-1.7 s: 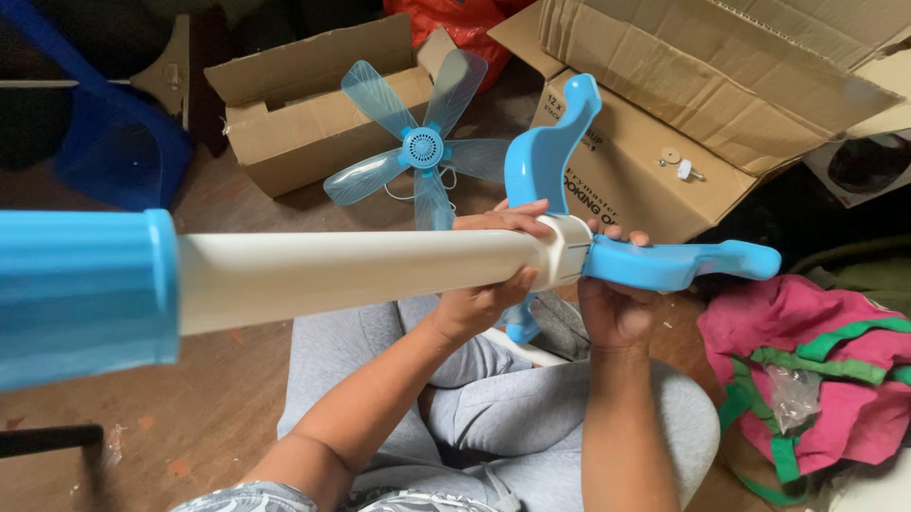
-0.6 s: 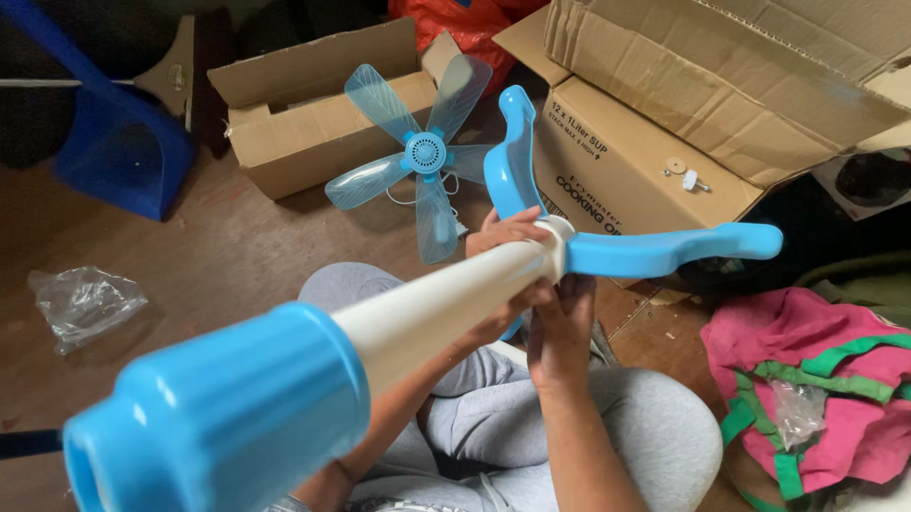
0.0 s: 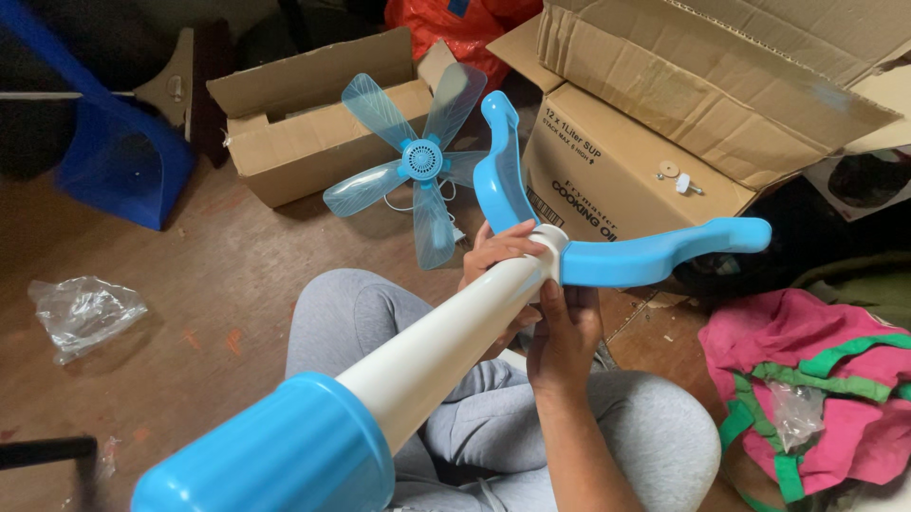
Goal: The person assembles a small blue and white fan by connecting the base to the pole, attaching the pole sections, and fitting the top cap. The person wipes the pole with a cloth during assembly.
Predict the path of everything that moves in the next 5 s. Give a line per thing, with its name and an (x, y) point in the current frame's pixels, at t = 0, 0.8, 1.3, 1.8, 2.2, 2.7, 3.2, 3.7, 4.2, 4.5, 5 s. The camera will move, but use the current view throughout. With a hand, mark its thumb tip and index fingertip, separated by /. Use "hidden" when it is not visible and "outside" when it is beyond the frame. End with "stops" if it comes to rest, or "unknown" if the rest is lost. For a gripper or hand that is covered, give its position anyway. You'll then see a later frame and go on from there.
blue and white tripod fan stand with blue collar: (463, 324) (550, 209) (526, 193) (545, 197) (550, 204) (560, 217) (546, 154) (525, 149) (521, 141) (521, 141) (522, 131)
blue five-blade fan head with cord: (421, 159) (421, 159) (421, 159) (421, 159) (421, 159) (436, 146) (357, 183) (318, 222) (319, 235) (312, 236) (312, 236)
white extension pole: (512, 358) (512, 358) (512, 358) (512, 358) (512, 358) (512, 358) (512, 358) (512, 358) (478, 335) (496, 339) (618, 298)
left hand: (545, 320)/(515, 256) (568, 260)/(569, 239) (478, 267)/(479, 238) (525, 300)/(511, 236) (440, 187)/(448, 177) (435, 196)/(436, 197) (339, 228)/(333, 231) (308, 274)/(307, 274) (298, 267)/(284, 264) (312, 241)/(273, 236) (443, 249)/(415, 216)
right hand: (551, 282)/(565, 252) (586, 253)/(584, 240) (567, 261)/(569, 247) (565, 275)/(559, 265) (550, 257)/(548, 249) (547, 246)/(541, 234) (534, 215)/(522, 211) (518, 205)/(504, 206) (482, 348)/(494, 331) (511, 351)/(507, 332) (618, 315)/(609, 289)

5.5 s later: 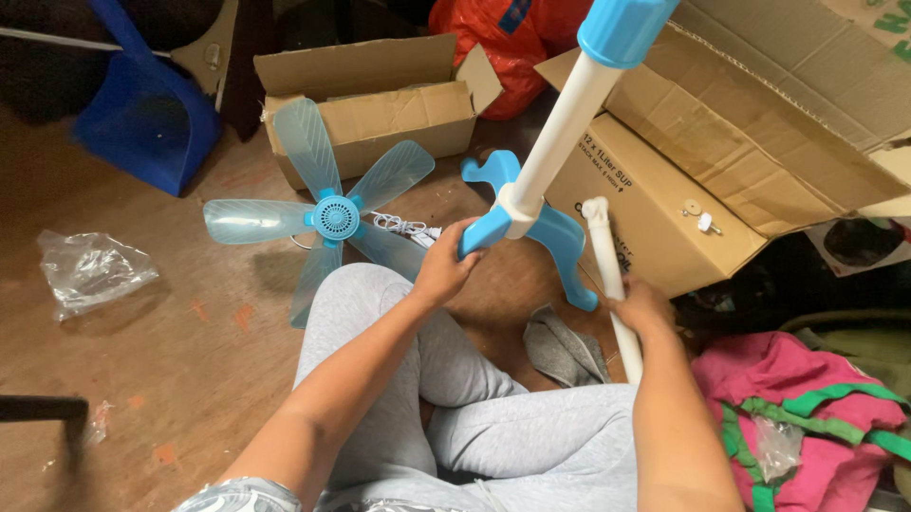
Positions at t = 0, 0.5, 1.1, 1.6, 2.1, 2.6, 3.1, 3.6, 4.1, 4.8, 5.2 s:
blue and white tripod fan stand with blue collar: (549, 154) (561, 169) (545, 165) (550, 152) (559, 161) (548, 164) (548, 158) (547, 161) (560, 168) (548, 159) (552, 163)
white extension pole: (618, 302) (616, 319) (637, 339) stops
grey cloth: (564, 350) (564, 350) (564, 350) (564, 350) (519, 327) (529, 202) (563, 237) (535, 224) (454, 199) (503, 173) (506, 157)
left hand: (484, 252)/(475, 220) (478, 163)/(480, 202) (497, 165)/(496, 195) (490, 167)/(461, 160) (468, 213)/(480, 229) (465, 213)/(469, 240) (458, 209)/(471, 231) (440, 203)/(475, 220) (436, 210)/(466, 242) (439, 207)/(473, 226) (449, 209)/(476, 227)
right hand: (607, 302)/(621, 284) (606, 240)/(600, 250) (529, 196)/(488, 212) (512, 280)/(527, 284) (528, 306)/(547, 303) (533, 213)/(550, 200) (589, 244)/(581, 236) (554, 223)/(563, 218) (444, 234)/(444, 212) (531, 181)/(551, 169) (549, 156)/(541, 160)

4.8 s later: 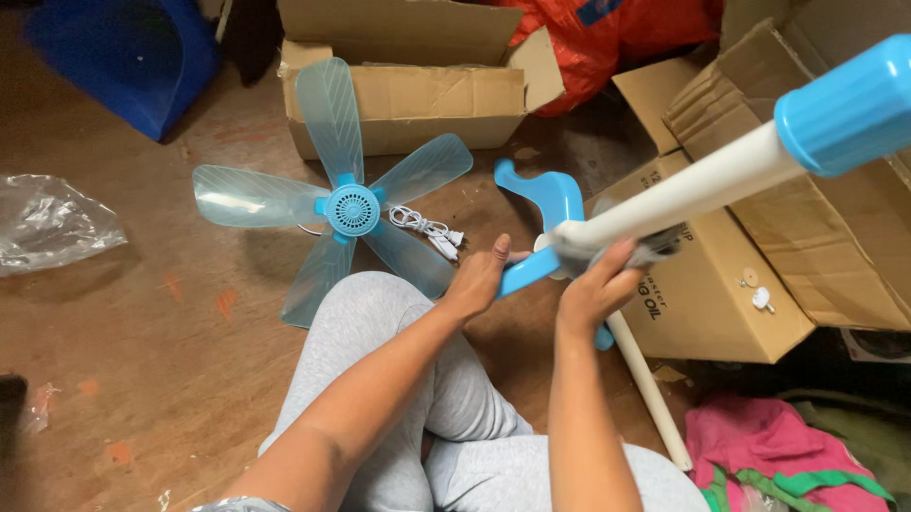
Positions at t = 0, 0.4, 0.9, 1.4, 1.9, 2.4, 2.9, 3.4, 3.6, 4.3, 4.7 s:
blue and white tripod fan stand with blue collar: (641, 213) (643, 217) (644, 209) (651, 211) (660, 200) (661, 221) (699, 216) (652, 223) (656, 223) (639, 212) (627, 198)
grey cloth: (615, 247) (600, 204) (629, 157) (592, 273) (618, 163) (533, 208) (628, 330) (702, 319) (668, 326) (687, 326) (566, 310)
left hand: (503, 238)/(527, 257) (512, 240)/(528, 258) (525, 240)/(529, 227) (551, 290)/(578, 249) (572, 203)/(571, 165) (520, 217)/(516, 215) (599, 370)/(632, 321) (590, 255)/(594, 237) (592, 265)/(598, 244) (553, 251)/(560, 237) (493, 238)/(519, 254)
right hand: (624, 243)/(644, 228) (639, 206)/(623, 203) (635, 173)/(632, 170) (606, 298)/(583, 274) (581, 254)/(598, 239) (581, 260)/(608, 243) (626, 322)/(610, 294) (596, 287)/(626, 266) (643, 310)/(648, 295) (630, 309)/(661, 292) (544, 309)/(569, 291)

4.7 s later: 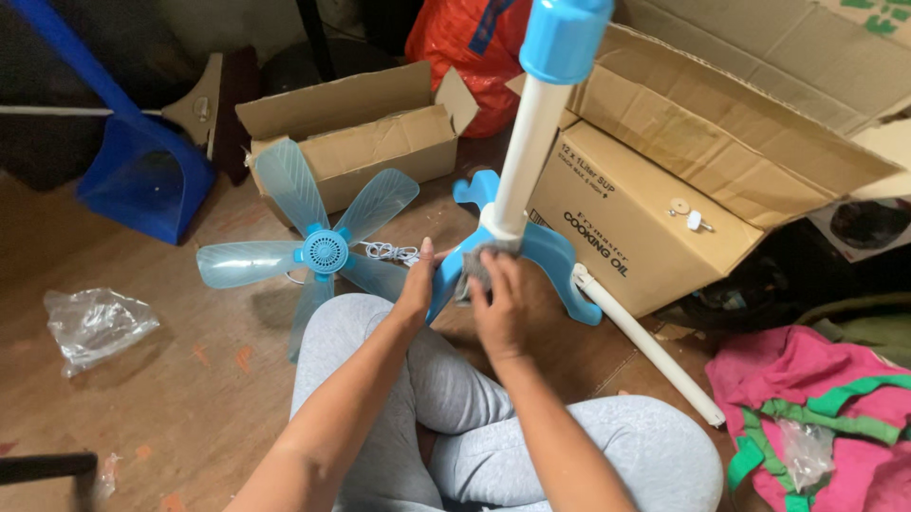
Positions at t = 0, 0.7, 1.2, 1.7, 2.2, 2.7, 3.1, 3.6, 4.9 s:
blue and white tripod fan stand with blue collar: (522, 168) (525, 158) (518, 168) (528, 155) (531, 156) (535, 148) (530, 171) stops
grey cloth: (481, 270) (501, 266) (563, 71) (603, 8) (550, 230) (530, 368) stops
left hand: (426, 241)/(462, 251) (427, 224)/(453, 218) (513, 101)/(540, 74) (512, 96)/(548, 104) (510, 91)/(540, 96) (522, 91)/(557, 111) (519, 96)/(550, 102) (518, 97)/(547, 111) (518, 103)/(536, 112)
right hand: (479, 283)/(493, 259) (498, 255)/(512, 242) (555, 58)/outside (606, 10)/outside (547, 180)/(560, 167) (541, 20)/outside (521, 22)/outside (529, 30)/(609, 2) (601, 284)/(604, 283)

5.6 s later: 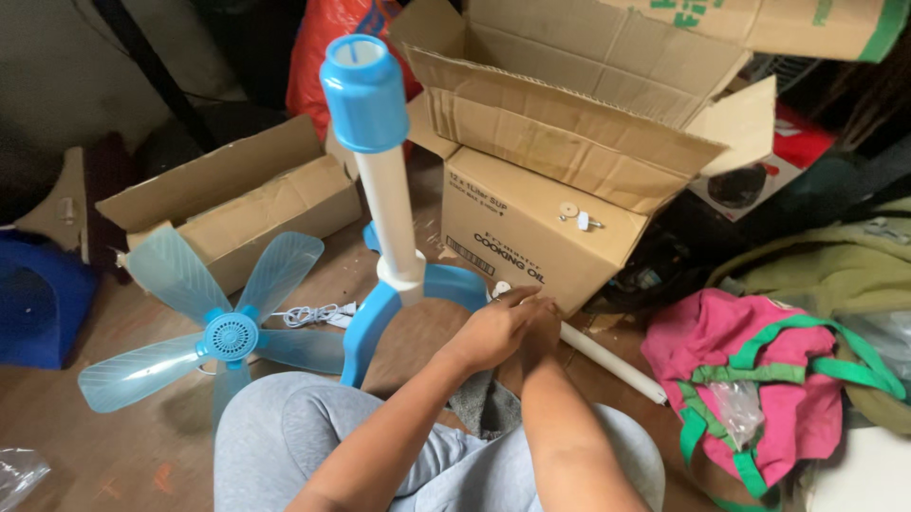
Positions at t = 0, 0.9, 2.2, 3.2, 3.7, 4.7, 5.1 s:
blue and white tripod fan stand with blue collar: (391, 220) (391, 220) (402, 231) (404, 237) stops
white extension pole: (591, 350) (561, 376) outside outside hidden outside outside
left hand: (524, 323)/(548, 300) (482, 270)/(507, 232) (404, 77)/(390, 24) (373, 82)/(358, 23) (387, 62)/(354, 25) (422, 140)/(367, 44) (418, 124)/(375, 46)
right hand: (516, 314)/(523, 296) (533, 314)/(534, 306) outside outside outside outside outside

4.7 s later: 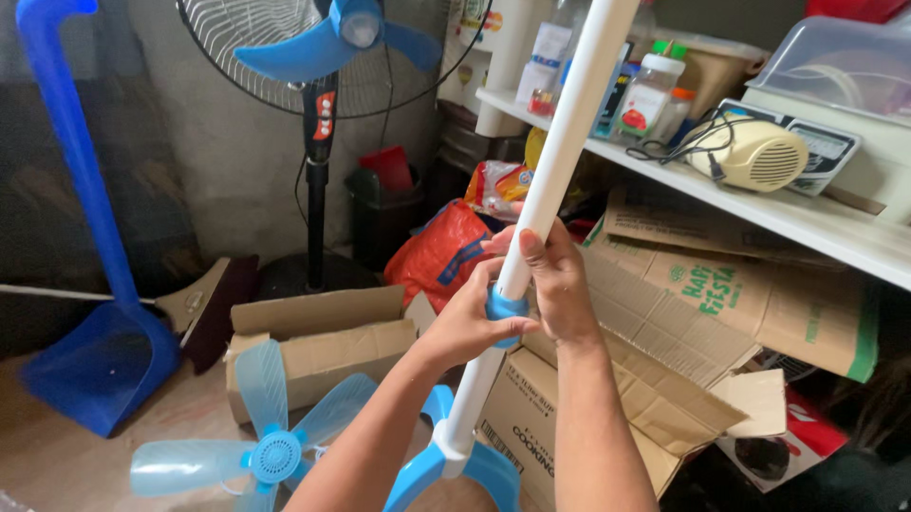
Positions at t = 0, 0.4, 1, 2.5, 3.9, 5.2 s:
blue and white tripod fan stand with blue collar: (474, 391) (473, 389) (471, 385) (472, 395) (475, 379) (493, 363)
white extension pole: (574, 117) (575, 125) (559, 129) (567, 159) (547, 169) (559, 199)
grey cloth: hidden hidden hidden hidden outside (472, 403)
left hand: (536, 324)/(512, 263) (534, 314)/(516, 265) (530, 317)/(516, 275) (531, 333)/(510, 287) (488, 332)/(487, 295) (478, 361)/(491, 336)
right hand: (529, 233)/(516, 207) (530, 234)/(517, 218) (516, 241)/(504, 226) (511, 210)/(515, 220) (494, 498)/(499, 497) (479, 388)/(489, 378)

